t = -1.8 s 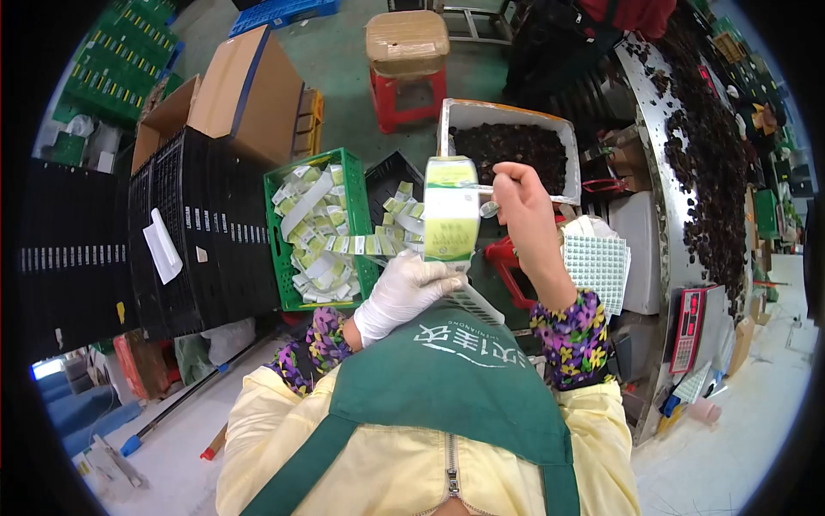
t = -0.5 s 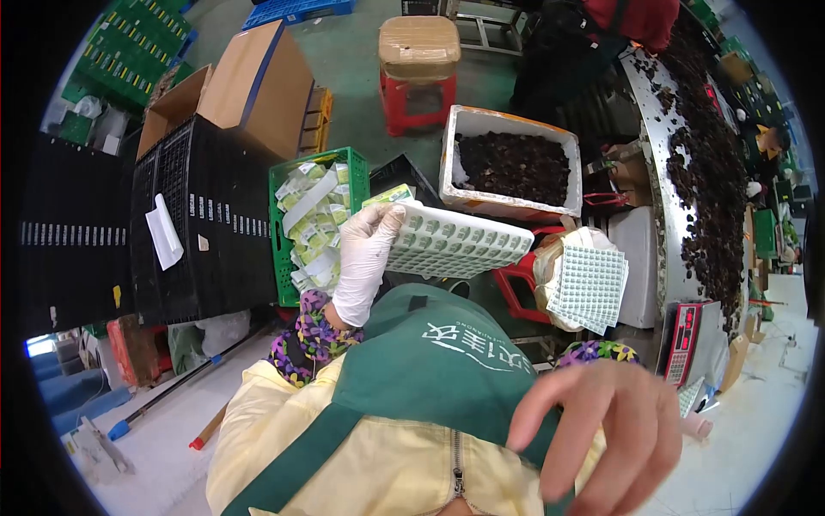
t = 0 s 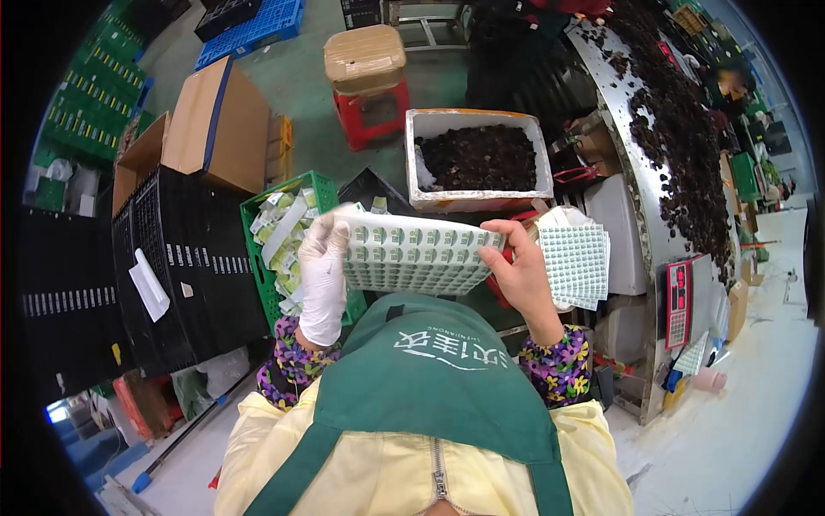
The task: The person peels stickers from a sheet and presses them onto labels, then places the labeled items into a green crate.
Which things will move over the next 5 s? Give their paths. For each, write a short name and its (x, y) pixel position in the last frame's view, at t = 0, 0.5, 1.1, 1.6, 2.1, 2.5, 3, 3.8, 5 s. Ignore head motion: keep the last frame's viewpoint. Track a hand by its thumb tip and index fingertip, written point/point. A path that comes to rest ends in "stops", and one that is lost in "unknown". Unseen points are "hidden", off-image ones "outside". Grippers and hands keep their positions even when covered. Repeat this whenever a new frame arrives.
sheet of round green stickers: (415, 254) (423, 264) (418, 261) (449, 305) (421, 284) (447, 298) (424, 286) (445, 305) (409, 277)
strip of green and white labels: (346, 210) (349, 221) (340, 216) (408, 221) (389, 237) (405, 228) (390, 240) (405, 226) (365, 222)
left hand: (347, 222)/(354, 215) (359, 226)/(363, 221) (355, 218)/(360, 216) (424, 290)/(425, 280) (411, 277)/(413, 262) (425, 295)/(426, 284) (416, 280)/(413, 269) (421, 291)/(421, 280) (374, 234)/(374, 225)
right hand: (480, 249)/(485, 226) (490, 237)/(491, 239) (486, 239)/(486, 234) (424, 154)/(420, 163) (415, 242)/(420, 243) (419, 207)/(420, 217) (421, 241)/(418, 222) (444, 202)/(439, 195) (454, 245)/(457, 234)

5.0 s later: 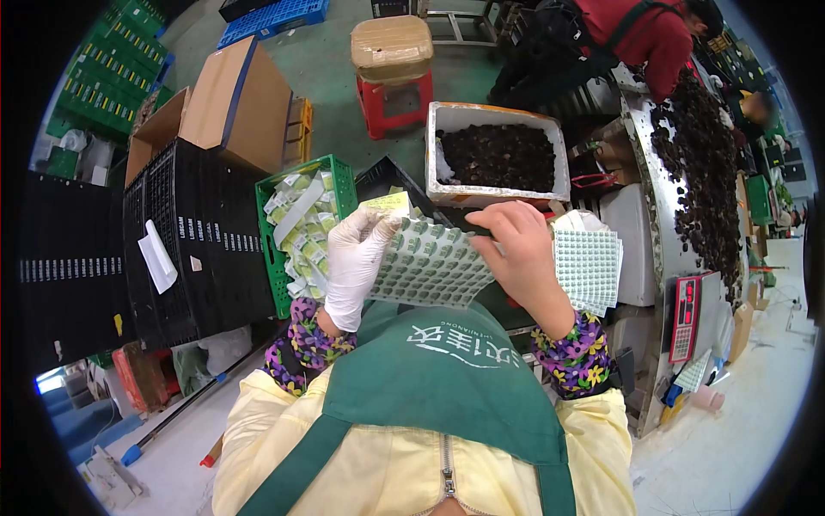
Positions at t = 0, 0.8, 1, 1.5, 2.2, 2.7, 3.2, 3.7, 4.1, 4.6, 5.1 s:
sheet of round green stickers: (429, 264) (461, 304) (450, 279) (462, 289) (455, 277) (465, 306) (462, 292) (430, 265) (424, 266) (458, 303) (446, 275)
strip of green and white labels: (389, 205) (447, 205) (412, 230) (429, 226) (418, 230) (441, 216) (417, 233) (390, 216) (399, 213) (446, 205) (413, 222)
left hand: (397, 218)/(398, 209) (442, 287)/(444, 275) (433, 269)/(433, 254) (445, 284)/(446, 273) (442, 280)/(442, 270) (448, 295)/(447, 285) (442, 279)/(444, 266) (402, 227)/(401, 230) (418, 231)/(418, 234) (442, 281)/(443, 271) (438, 267)/(435, 254)
right hand: (477, 236)/(482, 224) (480, 138)/(475, 145) (455, 212)/(457, 220) (441, 211)/(445, 224) (443, 231)/(444, 215) (470, 180)/(464, 182) (446, 237)/(438, 214) (465, 260)/(478, 259) (442, 252)/(439, 240) (472, 146)/(470, 151) (438, 229)/(444, 231)

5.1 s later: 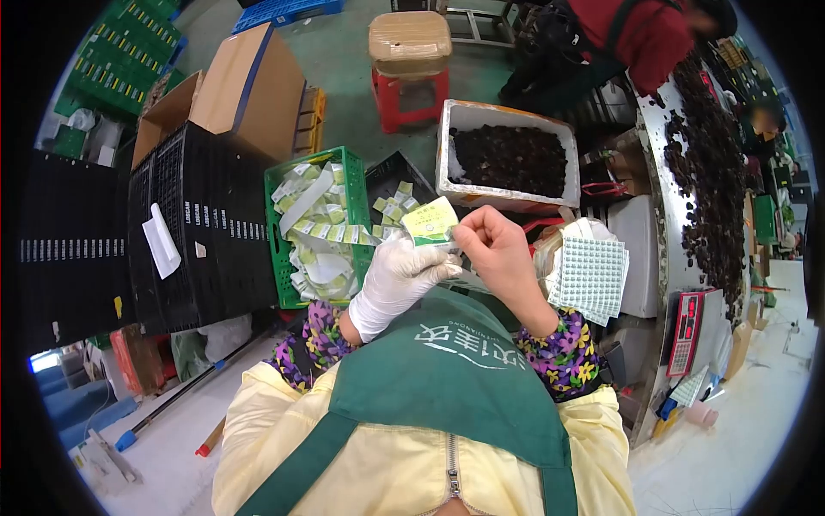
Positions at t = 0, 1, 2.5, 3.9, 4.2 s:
sheet of round green stickers: (462, 279) (460, 277) (472, 277) (471, 276) (474, 302)
strip of green and white labels: (431, 223) (425, 219) (437, 225) (436, 233) (449, 212)
left hand: (453, 271)/(451, 257) (440, 244)/(439, 243) (453, 279)/(458, 263) (453, 275)/(461, 263) (458, 290)/(459, 279)
right hand: (456, 232)/(462, 234) (471, 240)/(480, 228) (464, 228)/(468, 234) (454, 237)/(459, 241) (487, 185)/(484, 179)

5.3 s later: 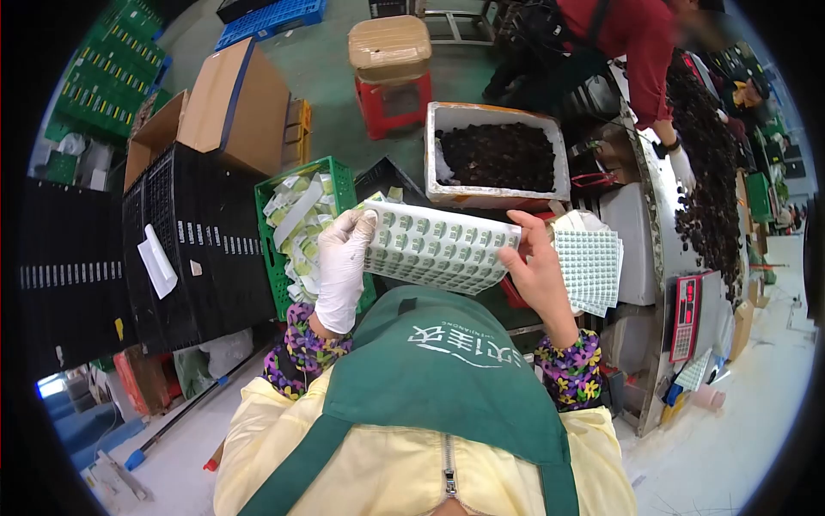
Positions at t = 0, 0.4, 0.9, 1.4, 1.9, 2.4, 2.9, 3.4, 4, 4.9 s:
sheet of round green stickers: (436, 250) (443, 252) (436, 255) (429, 254) (466, 275) (450, 270) (466, 278) (448, 283) (462, 307) (442, 261)
strip of green and white labels: (374, 203) (379, 205) (376, 205) (374, 202) (426, 229) (415, 232) (422, 242) (417, 234) (443, 218) (388, 221)
left hand: (370, 215)/(376, 216) (384, 222)/(386, 212) (376, 212)/(380, 208) (375, 209)/(378, 205) (442, 266)/(443, 255) (433, 272)/(436, 258) (445, 283)/(451, 273) (437, 278)/(441, 260) (445, 298)/(451, 288) (406, 247)/(408, 238)
right hand: (501, 246)/(509, 219) (503, 240)/(503, 232) (507, 229)/(514, 215) (497, 233)/(497, 224) (434, 211)/(439, 219) (452, 214)/(456, 222) (438, 235)/(446, 245) (454, 236)/(453, 215) (467, 188)/(463, 198) (481, 245)/(487, 230)

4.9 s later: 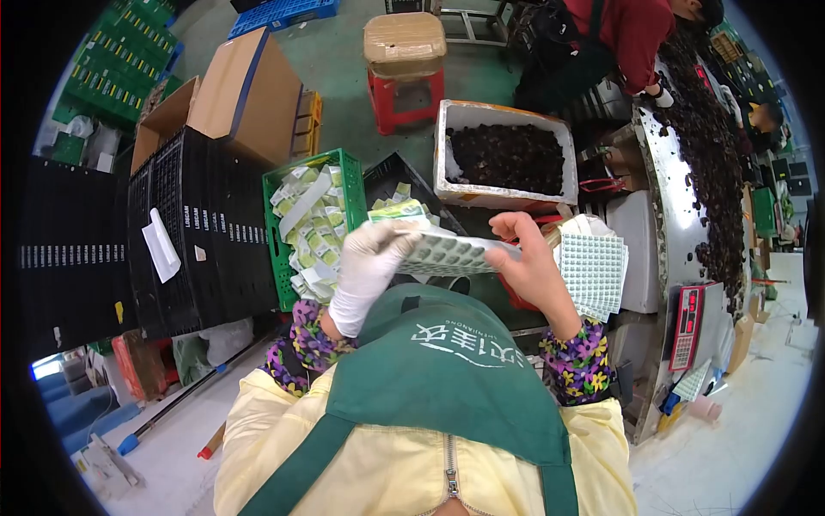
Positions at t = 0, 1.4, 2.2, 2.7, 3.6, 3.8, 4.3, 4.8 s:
sheet of round green stickers: (451, 255) (469, 301) (473, 303) (457, 277) (473, 285) (441, 262) (439, 255) (439, 269)
strip of green and white labels: (400, 213) (447, 217) (458, 207) (429, 225) (426, 236) (405, 217) (405, 209) (401, 208)
left hand: (416, 239)/(418, 230) (449, 286)/(452, 275) (449, 288)/(452, 279) (447, 268)/(449, 255) (450, 283)/(455, 271) (426, 250)/(426, 240) (422, 226)/(419, 222) (415, 222)/(414, 218)
right hand: (492, 241)/(498, 227) (492, 162)/(489, 168) (490, 174)/(484, 175) (456, 223)/(466, 209) (462, 229)/(459, 210) (474, 244)/(474, 228) (462, 242)/(465, 214) (471, 225)/(479, 224)

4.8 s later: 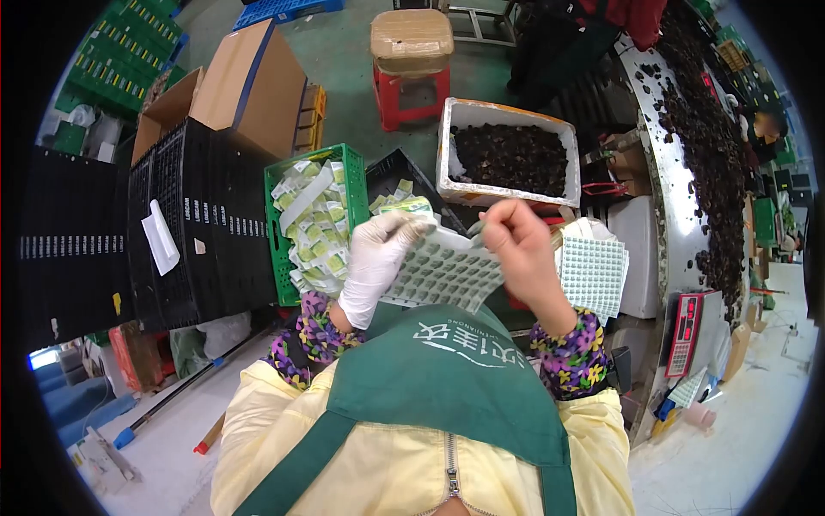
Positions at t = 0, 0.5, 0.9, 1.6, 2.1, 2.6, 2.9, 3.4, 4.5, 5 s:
sheet of round green stickers: (445, 271) (469, 299) (450, 292) (482, 306) (489, 297) (488, 298) (472, 292) (479, 283) (445, 278) (471, 306)
strip of green and white labels: (407, 208) (454, 213) (432, 222) (453, 225) (445, 225) (465, 217) (433, 220) (437, 225) (413, 217) (461, 210)
left hand: (422, 222)/(421, 218) (450, 280)/(450, 271) (453, 272)/(453, 260) (461, 292)/(465, 281) (448, 280)/(455, 267) (457, 288)/(464, 279) (456, 273)/(458, 263) (459, 286)/(465, 263) (429, 234)/(433, 232) (458, 292)/(463, 284)
right hand: (479, 228)/(487, 227) (496, 165)/(492, 170) (453, 231)/(465, 235) (472, 199)/(467, 214) (472, 258)/(456, 225) (483, 205)/(471, 205) (499, 194)/(494, 186) (459, 221)/(460, 203) (454, 250)/(463, 243) (495, 145)/(493, 151)

